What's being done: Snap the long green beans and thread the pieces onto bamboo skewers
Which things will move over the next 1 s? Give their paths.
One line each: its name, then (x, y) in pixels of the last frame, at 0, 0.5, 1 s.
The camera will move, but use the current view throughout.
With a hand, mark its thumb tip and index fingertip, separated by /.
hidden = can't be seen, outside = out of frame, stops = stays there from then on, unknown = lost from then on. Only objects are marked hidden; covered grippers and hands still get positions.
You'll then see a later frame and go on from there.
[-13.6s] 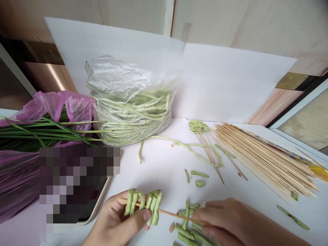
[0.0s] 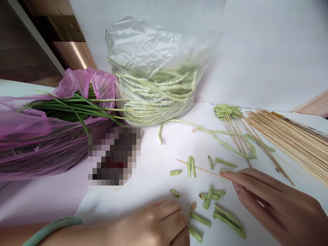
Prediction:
left hand: outside (194, 236)/outside (155, 221)/(167, 226)

